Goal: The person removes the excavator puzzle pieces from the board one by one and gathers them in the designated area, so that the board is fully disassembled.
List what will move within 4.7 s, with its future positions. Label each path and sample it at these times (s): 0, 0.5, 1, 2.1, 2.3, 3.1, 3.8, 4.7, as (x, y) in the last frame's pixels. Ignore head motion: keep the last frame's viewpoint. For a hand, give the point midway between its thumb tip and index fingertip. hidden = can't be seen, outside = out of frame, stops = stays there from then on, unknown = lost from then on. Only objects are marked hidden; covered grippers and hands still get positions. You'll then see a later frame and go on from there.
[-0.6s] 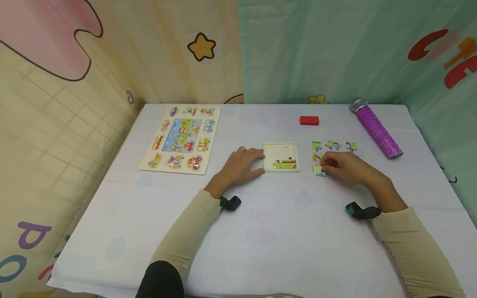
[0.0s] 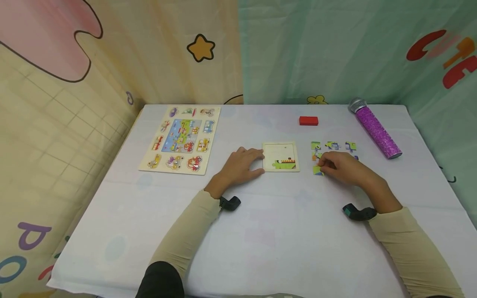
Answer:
light green edge puzzle piece: (280, 165) (280, 165) (280, 165) (280, 164) (280, 164) (312, 153) (337, 173) (337, 172)
right hand: (320, 169) (316, 164) (284, 164) (284, 166) (285, 165) (318, 154) (343, 173) (344, 171)

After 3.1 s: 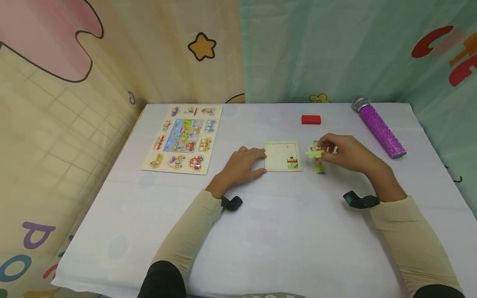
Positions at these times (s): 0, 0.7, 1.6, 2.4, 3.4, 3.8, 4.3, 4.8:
light green edge puzzle piece: (315, 153) (339, 173) (339, 172) hidden hidden hidden (340, 173) (340, 173)
green and red corner puzzle piece: (293, 164) (293, 164) (293, 164) (292, 164) (292, 164) (291, 163) (331, 165) (358, 173)
right hand: (321, 153) (346, 173) (347, 171) (292, 162) (293, 164) (293, 159) (334, 161) (363, 170)

